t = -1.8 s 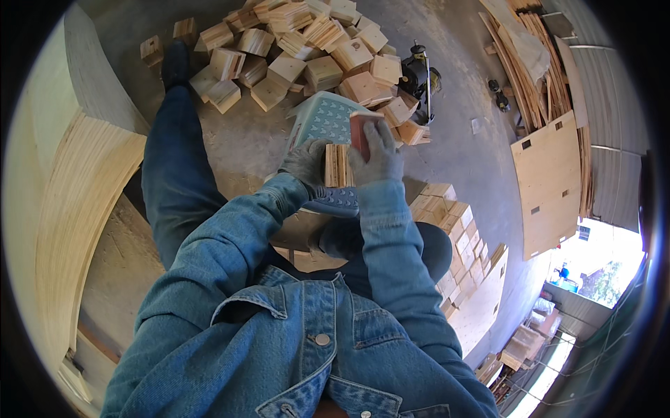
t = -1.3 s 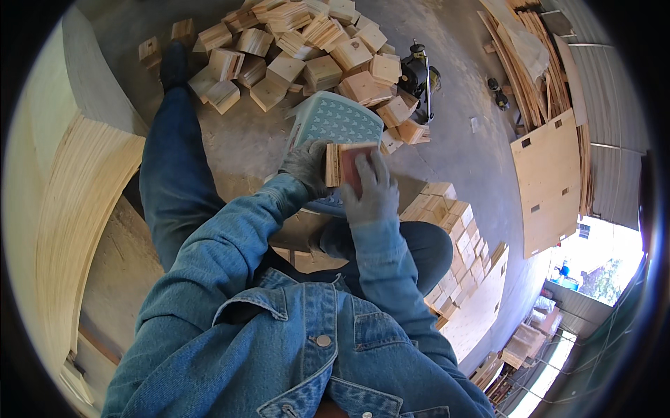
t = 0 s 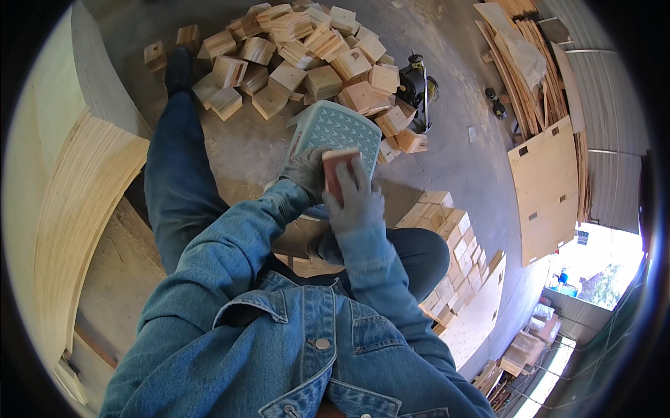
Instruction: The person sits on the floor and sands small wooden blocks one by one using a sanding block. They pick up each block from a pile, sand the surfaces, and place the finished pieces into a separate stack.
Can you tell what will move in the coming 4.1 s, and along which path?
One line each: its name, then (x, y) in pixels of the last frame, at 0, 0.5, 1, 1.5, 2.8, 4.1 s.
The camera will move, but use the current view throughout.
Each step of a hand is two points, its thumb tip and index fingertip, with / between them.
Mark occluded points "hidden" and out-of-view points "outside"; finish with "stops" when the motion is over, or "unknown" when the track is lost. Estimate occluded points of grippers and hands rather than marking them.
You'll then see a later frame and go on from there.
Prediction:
layered plywood block: hidden (331, 177) (344, 169) stops
red-brown sanding block: (342, 176) (343, 140) (347, 206) (354, 132) (349, 206) (363, 131)
right hand: (329, 198)/(342, 166) (331, 163)/(343, 133) (333, 227)/(345, 198) (339, 150)/(351, 124) (337, 228)/(347, 198) (351, 153)/(363, 125)

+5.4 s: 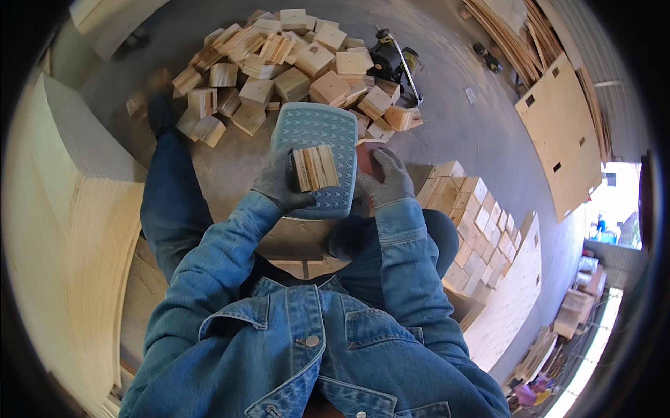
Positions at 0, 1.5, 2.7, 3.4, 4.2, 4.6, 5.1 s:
red-brown sanding block: (371, 162) (353, 177) (330, 178) (324, 192) (326, 205) (325, 202) (320, 117)
left hand: (317, 197)/(303, 150) (311, 192)/(305, 149) (323, 185)/(312, 152) (324, 183)/(312, 152) (324, 177)/(312, 152) stops
right hand: (363, 178)/(377, 152) (345, 203)/(357, 170) (323, 198)/(327, 168) (317, 213)/(319, 182) (323, 231)/(322, 201) (321, 226)/(320, 197) (312, 142)/(317, 114)

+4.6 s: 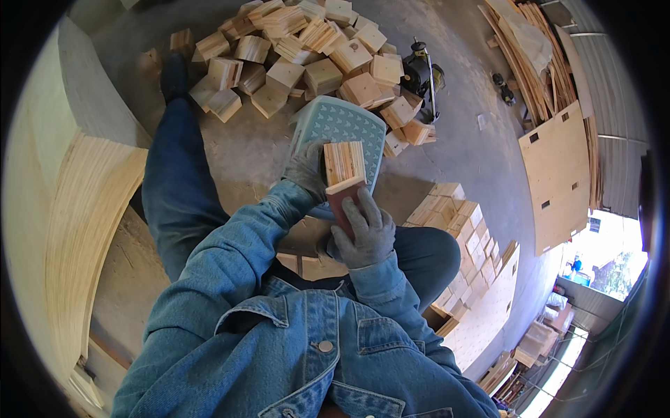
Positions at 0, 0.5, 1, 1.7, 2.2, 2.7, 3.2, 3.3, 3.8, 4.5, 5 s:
red-brown sanding block: (349, 207) (357, 119) (366, 181) (376, 200) (372, 147) (385, 206) (368, 194) (368, 195) (381, 191) (368, 195) (373, 191)
right hand: (338, 229)/(345, 201) (344, 143)/(355, 116) (353, 196)/(364, 170) (374, 199)/(383, 178) (371, 145)/(375, 133) (383, 205)/(393, 189) (376, 186)/(377, 177) (377, 187)/(378, 179) (387, 189)/(396, 178) (371, 194)/(381, 180) (382, 190)/(384, 180)

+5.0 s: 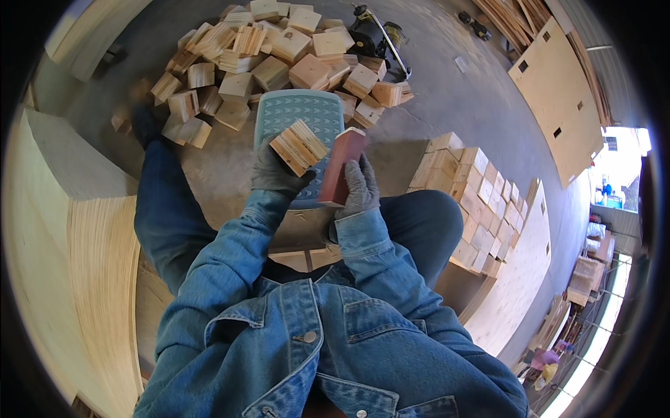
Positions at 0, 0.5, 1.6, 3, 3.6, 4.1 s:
red-brown sanding block: (341, 167) (334, 162) (324, 155) (300, 151) (315, 127) (323, 197)
left hand: (314, 171)/(288, 137) (310, 171)/(292, 142) (306, 177)/(286, 138) (311, 173)/(293, 138) (303, 173)/(283, 140) (246, 144)/(232, 124)
right hand: (347, 163)/(351, 152) (340, 159)/(342, 148) (314, 178)/(328, 148) (303, 179)/(300, 148) (311, 156)/(314, 122) (324, 227)/(326, 193)

